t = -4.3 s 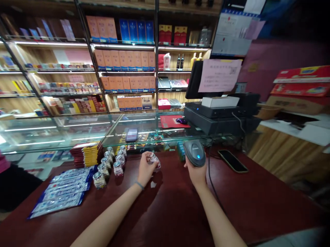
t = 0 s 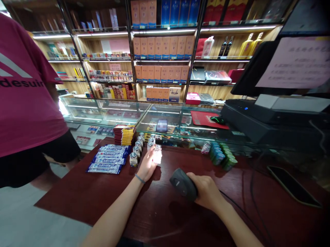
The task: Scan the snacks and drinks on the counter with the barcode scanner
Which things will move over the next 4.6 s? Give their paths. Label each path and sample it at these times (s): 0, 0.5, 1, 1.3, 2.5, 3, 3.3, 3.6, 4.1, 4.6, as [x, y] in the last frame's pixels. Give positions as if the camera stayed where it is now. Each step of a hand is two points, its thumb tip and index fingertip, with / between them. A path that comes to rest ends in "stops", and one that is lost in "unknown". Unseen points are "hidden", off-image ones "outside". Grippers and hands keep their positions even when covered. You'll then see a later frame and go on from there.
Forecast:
gray handheld barcode scanner: [184, 185] [195, 172] [234, 159] [249, 160] [253, 161] [238, 160] [226, 162] [213, 165] [206, 167] [189, 176]
small jar of pink candy: [157, 156] [160, 155] [185, 161] [201, 158] [208, 151] stops
small jar of pink candy: [150, 146] [150, 146] [150, 146] [150, 146] [150, 146] [150, 146] [150, 146] [151, 144] [152, 148] [159, 151]
left hand: [154, 151]/[155, 145] [157, 152]/[157, 145] [188, 161]/[180, 152] [203, 161]/[200, 153] [210, 158]/[206, 145] [188, 157]/[186, 145] [158, 151]/[156, 144] [157, 154]/[151, 141] [154, 152]/[152, 146] [156, 149]/[155, 146]
right hand: [193, 190]/[185, 178] [199, 179]/[197, 166] [225, 163]/[235, 160] [235, 162]/[248, 163] [238, 162]/[251, 162] [226, 163]/[237, 162] [214, 165]/[224, 162] [204, 169]/[212, 164] [200, 171]/[205, 163] [197, 182]/[192, 169]

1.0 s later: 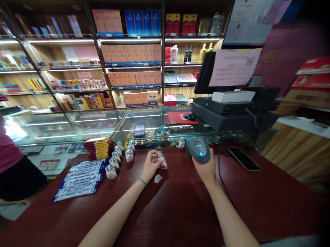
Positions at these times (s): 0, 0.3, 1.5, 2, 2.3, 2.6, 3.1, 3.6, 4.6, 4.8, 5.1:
gray handheld barcode scanner: [199, 150] [210, 147] [213, 147] [203, 150] [194, 154] [185, 158] [179, 162] [167, 174] [167, 174] [173, 167] [184, 156]
small jar of pink candy: [161, 161] [177, 155] [183, 146] stops
small jar of pink candy: [129, 155] [129, 155] [129, 155] [129, 155] [129, 155] [130, 152] [131, 156] [137, 157] [139, 159] [140, 160] [149, 160]
left hand: [164, 160]/[157, 154] [179, 156]/[176, 150] [185, 153]/[180, 141] [166, 156]/[162, 146] [135, 157]/[132, 151] [137, 160]/[128, 149] [134, 159]/[130, 153] [132, 156]/[133, 152] [135, 158]/[134, 152] [140, 159]/[135, 151] [148, 158]/[143, 153]
right hand: [193, 155]/[200, 150] [201, 151]/[210, 150] [203, 151]/[212, 149] [195, 154]/[202, 151] [185, 158]/[193, 154] [178, 164]/[184, 158] [175, 167]/[179, 159] [174, 177]/[168, 167] [174, 179]/[168, 168] [177, 173]/[174, 162] [182, 162]/[185, 153]

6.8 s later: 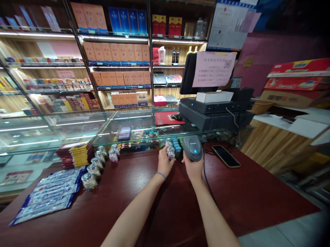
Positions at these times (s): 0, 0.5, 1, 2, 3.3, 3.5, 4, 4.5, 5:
gray handheld barcode scanner: [192, 148] [184, 151] [165, 163] [153, 173] [168, 160] [180, 153] [193, 148] [196, 148] [193, 149]
small jar of pink candy: [113, 156] [113, 156] [114, 157] [123, 161] [128, 160] [140, 159] [170, 157] [174, 159] [174, 160]
left hand: [173, 160]/[168, 147] [138, 157]/[131, 149] [119, 160]/[110, 151] [118, 158]/[118, 150] [128, 161]/[123, 152] [143, 160]/[136, 153] [173, 163]/[168, 155] [176, 163]/[173, 155] [171, 165]/[162, 152]
right hand: [182, 152]/[189, 151] [173, 156]/[179, 155] [158, 170]/[163, 162] [158, 179]/[154, 166] [165, 166]/[168, 156] [172, 158]/[179, 153] [182, 152]/[187, 154] [185, 152]/[191, 151] [181, 153]/[187, 151]

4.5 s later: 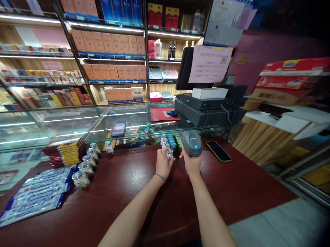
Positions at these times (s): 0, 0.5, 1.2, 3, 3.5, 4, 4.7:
gray handheld barcode scanner: [192, 143] [188, 144] [161, 160] hidden [170, 152] [191, 143] [201, 142]
small jar of pink candy: [109, 148] [109, 148] [109, 147] [115, 159] [118, 161] [146, 162] [172, 162]
left hand: [172, 158]/[169, 150] [166, 161]/[158, 148] [117, 152]/[108, 143] [110, 155]/[112, 148] [116, 158]/[117, 152] [147, 159]/[144, 152] [174, 164]/[170, 156]
right hand: [180, 147]/[187, 147] [177, 149]/[183, 147] [154, 166]/[158, 155] unknown

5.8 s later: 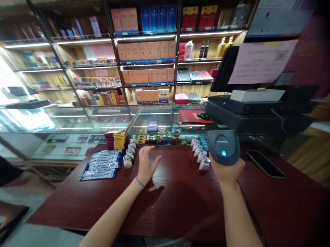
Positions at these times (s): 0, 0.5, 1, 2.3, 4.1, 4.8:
gray handheld barcode scanner: [223, 148] [183, 159] [180, 159] hidden [225, 147] [195, 150]
small jar of yellow candy: [128, 162] [127, 160] [130, 156] [150, 152] [187, 142] [188, 142]
left hand: [161, 156]/[154, 147] [133, 159]/[121, 151] [135, 159]/[127, 151] [148, 151]/[144, 143] [189, 145]/[188, 137] [140, 147]/[137, 142]
right hand: [207, 151]/[217, 156] [178, 163]/[180, 163] [176, 165]/[179, 165] unknown

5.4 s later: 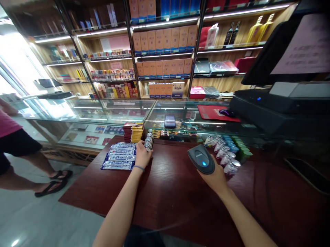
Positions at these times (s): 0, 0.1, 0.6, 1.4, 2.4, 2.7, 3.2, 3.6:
gray handheld barcode scanner: [201, 159] [201, 159] [199, 161] [191, 169] [250, 150] [257, 151] [268, 153] [260, 152]
small jar of yellow candy: [147, 146] [148, 146] [160, 145] [162, 148] [200, 146] [211, 144] [212, 144] [214, 145]
left hand: [150, 151]/[145, 143] [150, 150]/[145, 143] [157, 143]/[155, 135] [161, 146]/[158, 139] [202, 147]/[196, 139] [213, 148]/[211, 140] [214, 149]/[211, 139] [209, 150]/[201, 135]
right hand: [199, 165]/[202, 158] [198, 165]/[202, 158] [199, 167]/[202, 155] [199, 176]/[193, 164] [236, 151]/[242, 148] unknown

